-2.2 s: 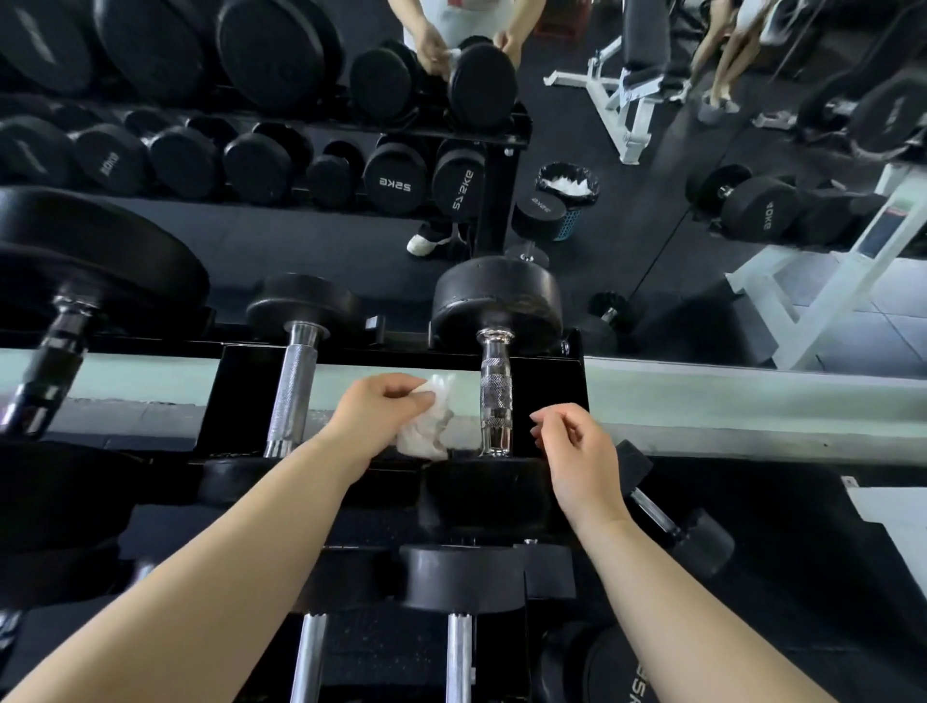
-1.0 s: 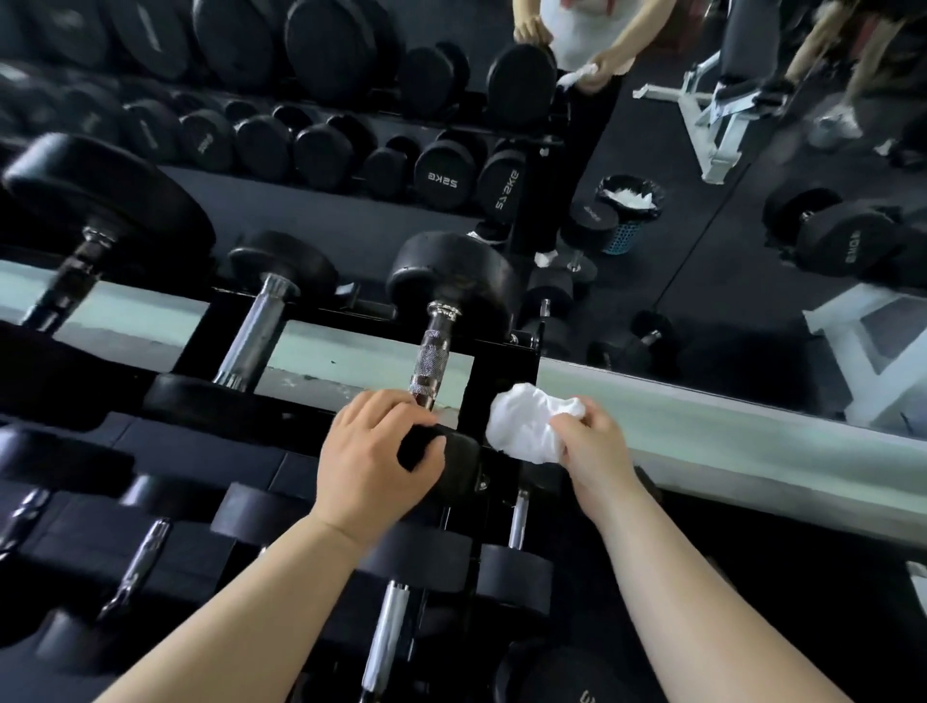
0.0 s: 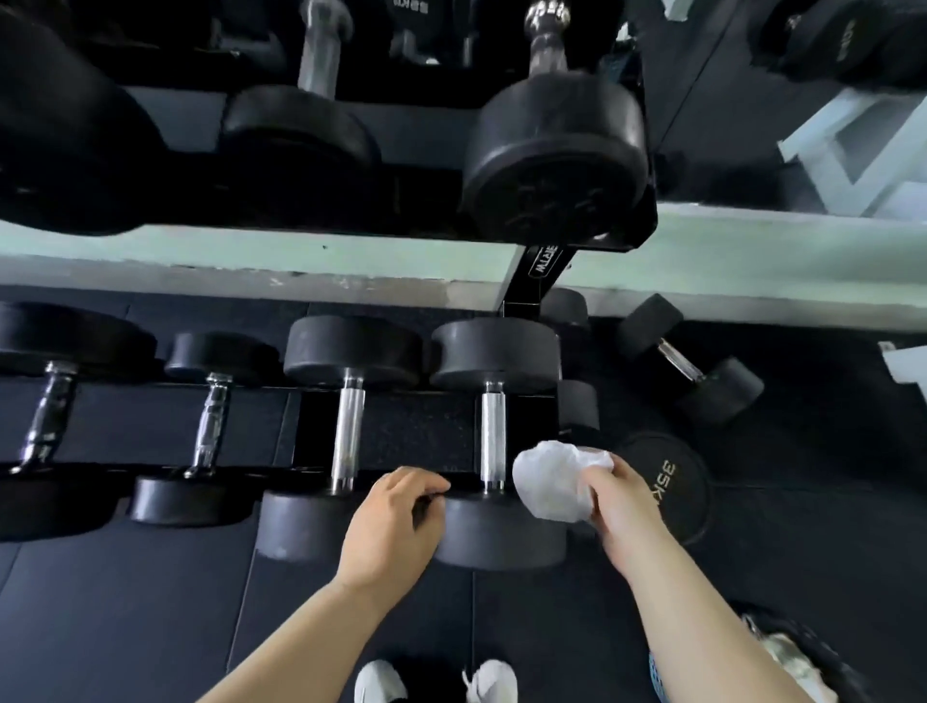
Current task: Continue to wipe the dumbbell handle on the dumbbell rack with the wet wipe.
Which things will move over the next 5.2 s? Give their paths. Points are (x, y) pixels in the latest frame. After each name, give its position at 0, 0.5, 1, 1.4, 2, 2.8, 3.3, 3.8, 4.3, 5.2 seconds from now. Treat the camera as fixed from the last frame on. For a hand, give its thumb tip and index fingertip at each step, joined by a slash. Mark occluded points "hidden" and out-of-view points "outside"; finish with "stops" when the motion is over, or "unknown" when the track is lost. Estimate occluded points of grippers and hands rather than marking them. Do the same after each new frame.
white wet wipe: (553, 480) (492, 441) (484, 439) (487, 399) (490, 467) (507, 435) (508, 461) (508, 465) (497, 457) (498, 438)
left hand: (435, 483)/(448, 469) (469, 491)/(477, 491) (466, 492)/(473, 485) (466, 492)/(475, 500) (467, 493)/(475, 502) (467, 493)/(475, 501) (468, 492)/(476, 501) (468, 495)/(476, 502) (491, 448)/(494, 418) (497, 455)/(501, 449)
right hand: (578, 472)/(563, 453) (478, 421)/(475, 393) (471, 446)/(472, 424) (497, 405)/(483, 399) (488, 461)/(478, 461) (498, 430)/(500, 430) (498, 452)/(505, 457) (502, 454)/(502, 459) (500, 441)/(496, 445) (523, 455)/(512, 463)

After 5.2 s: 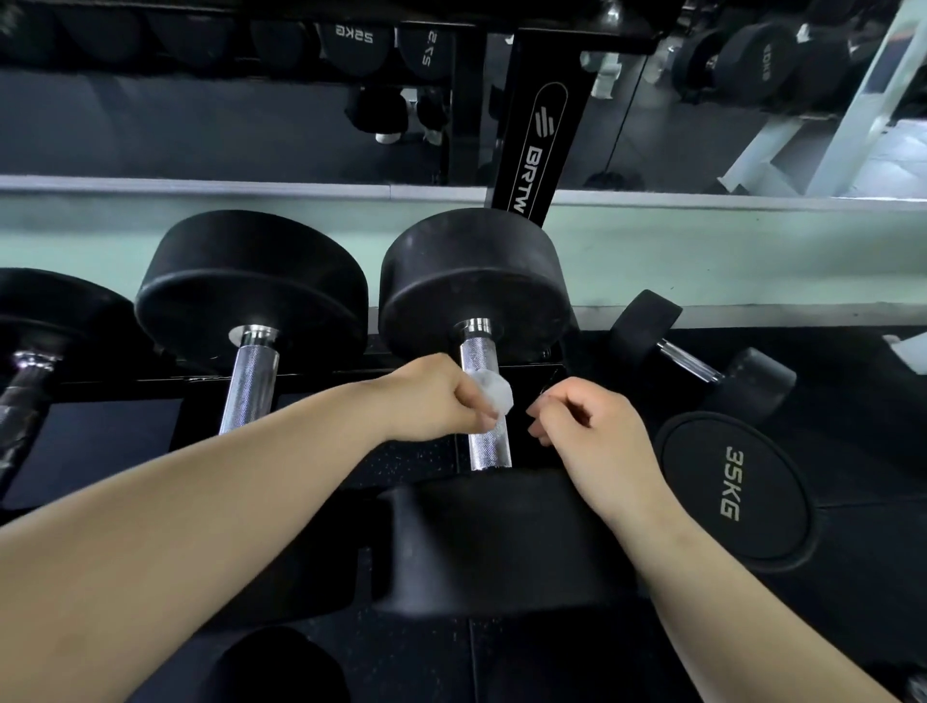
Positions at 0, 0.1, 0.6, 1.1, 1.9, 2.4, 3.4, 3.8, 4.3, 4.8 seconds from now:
white wet wipe: (494, 394) (494, 396) (466, 424) (460, 405) (461, 408) (463, 434) (405, 370) (343, 414) (312, 423) (327, 379)
left hand: (497, 420)/(502, 416) (494, 425)/(500, 421) (479, 420)/(473, 406) (456, 409)/(471, 393) (451, 384)/(462, 389) (456, 385)/(465, 401) (390, 321)/(421, 329) (332, 397)/(334, 377) (295, 369)/(274, 390) (171, 432)/(167, 456)
right hand: (542, 398)/(525, 414) (542, 401)/(526, 415) (544, 404)/(528, 420) (543, 406)/(527, 419) (544, 404)/(529, 419) (546, 404)/(530, 419) (507, 358)/(515, 332) (341, 387)/(345, 384) (305, 409)/(288, 389) (313, 349)/(304, 346)

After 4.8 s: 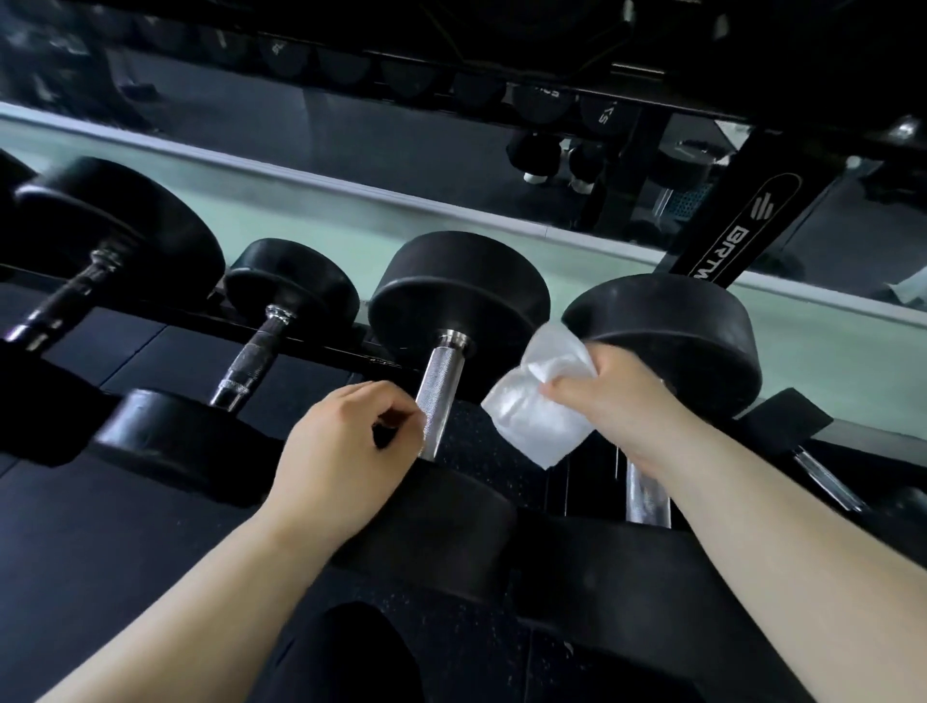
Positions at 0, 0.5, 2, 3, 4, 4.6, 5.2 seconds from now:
white wet wipe: (539, 400) (409, 365) (441, 374) (447, 443) (441, 421) (397, 382) (409, 382)
left hand: (428, 410)/(426, 429) (410, 410)/(411, 423) (410, 418)/(408, 431) (408, 419)/(407, 432) (417, 400)/(432, 348) (422, 356)/(405, 362) (435, 377)/(429, 368)
right hand: (535, 371)/(525, 366) (404, 384)/(409, 358) (443, 386)/(439, 363) (442, 436)/(442, 421) (415, 393)/(414, 382) (464, 400)/(448, 397) (460, 411)/(448, 408)

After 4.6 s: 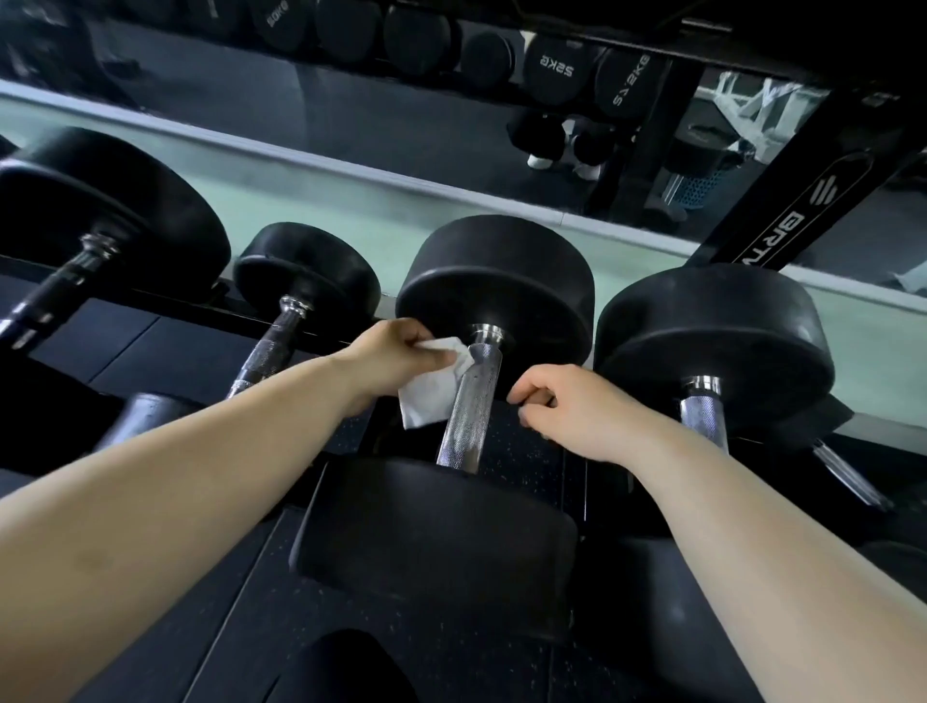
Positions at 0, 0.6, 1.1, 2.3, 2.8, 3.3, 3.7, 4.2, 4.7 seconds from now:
white wet wipe: (432, 383) (445, 384) (441, 405) (454, 429) (444, 388) (490, 394) (492, 422) (418, 359) hidden
left hand: (458, 353)/(441, 362) (472, 377)/(469, 368) (454, 403)/(454, 376) (456, 416)/(463, 405) (459, 389)/(467, 359) (477, 391)/(514, 352) (470, 406)/(487, 416) (393, 323)/(434, 273) unknown
right hand: (509, 404)/(490, 400) (505, 416)/(489, 411) (500, 411)/(490, 370) (504, 416)/(492, 390) (507, 409)/(497, 385) (506, 405)/(499, 385) (519, 377)/(499, 355) (534, 355)/(513, 349) unknown

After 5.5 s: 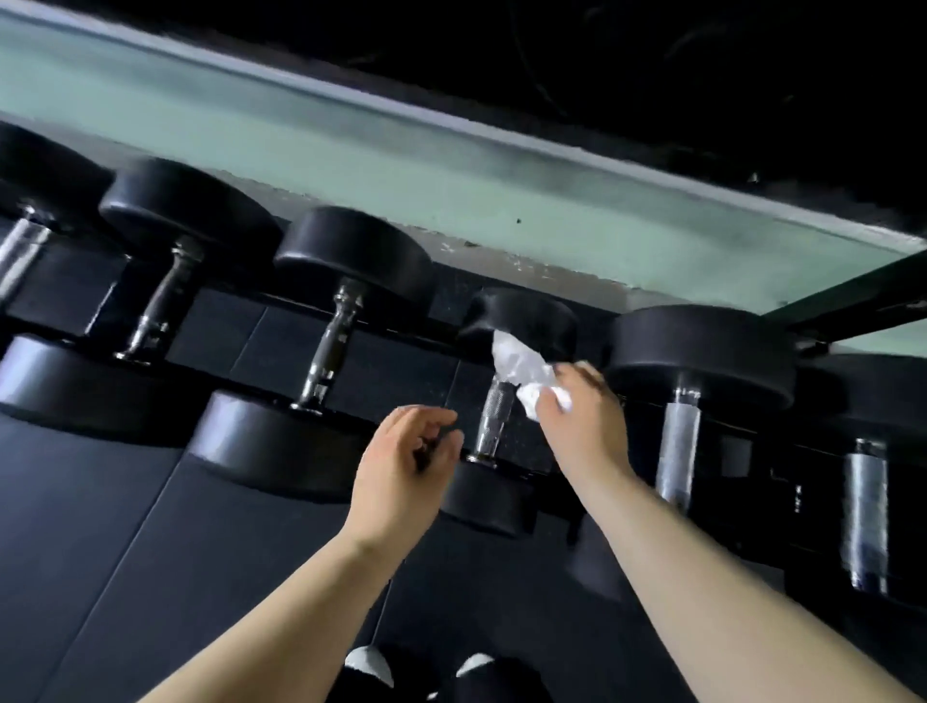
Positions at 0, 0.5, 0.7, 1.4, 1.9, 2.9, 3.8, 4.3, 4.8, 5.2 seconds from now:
white wet wipe: (527, 375) (486, 392) (469, 418) (469, 410) (470, 430) (506, 437) (478, 403) (489, 442) (472, 392) (481, 389)
left hand: (458, 425)/(464, 424) (473, 462)/(468, 469) (469, 462)/(465, 469) (466, 461)/(464, 470) (466, 463)/(468, 469) (467, 462)/(466, 468) (466, 463)/(466, 469) (496, 462)/(490, 432) (464, 378)/(460, 392) (487, 359)/(499, 379)
right hand: (551, 385)/(538, 377) (476, 395)/(488, 395) (470, 409)/(473, 403) (476, 408)/(475, 414) (477, 437)/(477, 444) (502, 430)/(497, 430) (475, 413)/(474, 415) (480, 432)/(473, 438) (570, 401)/(562, 369) (563, 405)/(547, 382)

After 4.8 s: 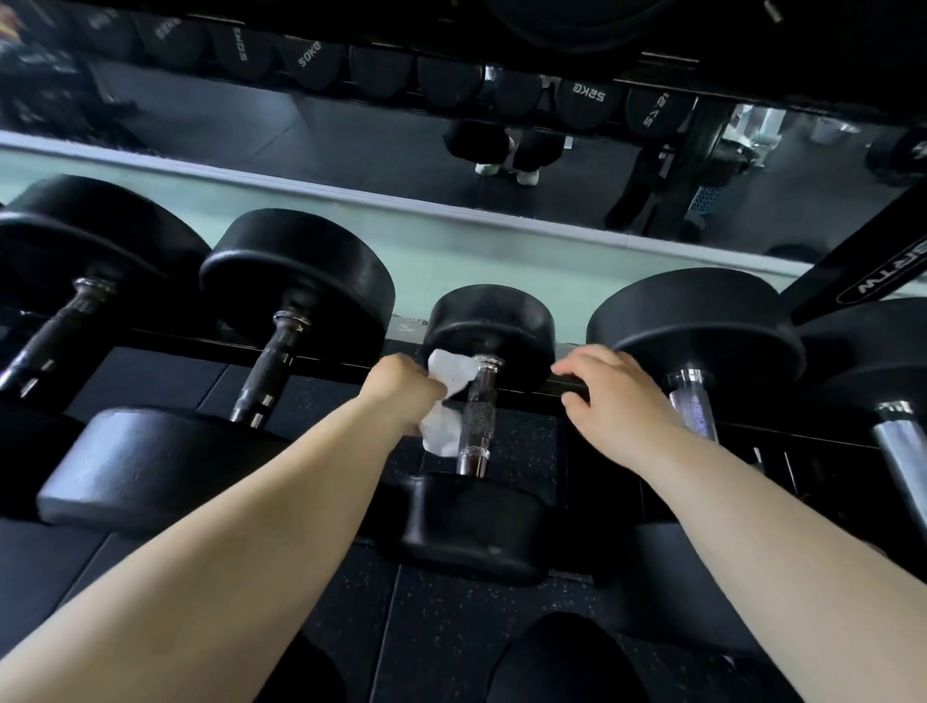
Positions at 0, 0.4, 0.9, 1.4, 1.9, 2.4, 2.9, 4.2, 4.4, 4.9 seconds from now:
white wet wipe: (446, 399) (456, 399) (463, 399) (461, 419) (460, 422) (451, 396) (458, 437) (367, 370) (328, 390) (231, 354)
left hand: (434, 386)/(431, 396) (460, 363)/(476, 383) (483, 390)/(486, 391) (476, 435)/(472, 436) (474, 434)/(465, 429) (445, 357)/(469, 375) (440, 445)/(459, 423) (355, 364)/(352, 339) (231, 374)/(238, 368) (165, 416)/(185, 419)
right hand: (564, 384)/(547, 356) (556, 396)/(532, 378) (569, 362)/(547, 342) (593, 369)/(610, 312) (586, 367)/(595, 328) (588, 367)/(594, 327) (598, 369)/(590, 338) (382, 363)/(377, 340) (336, 372)/(325, 361) (251, 342)/(246, 337)

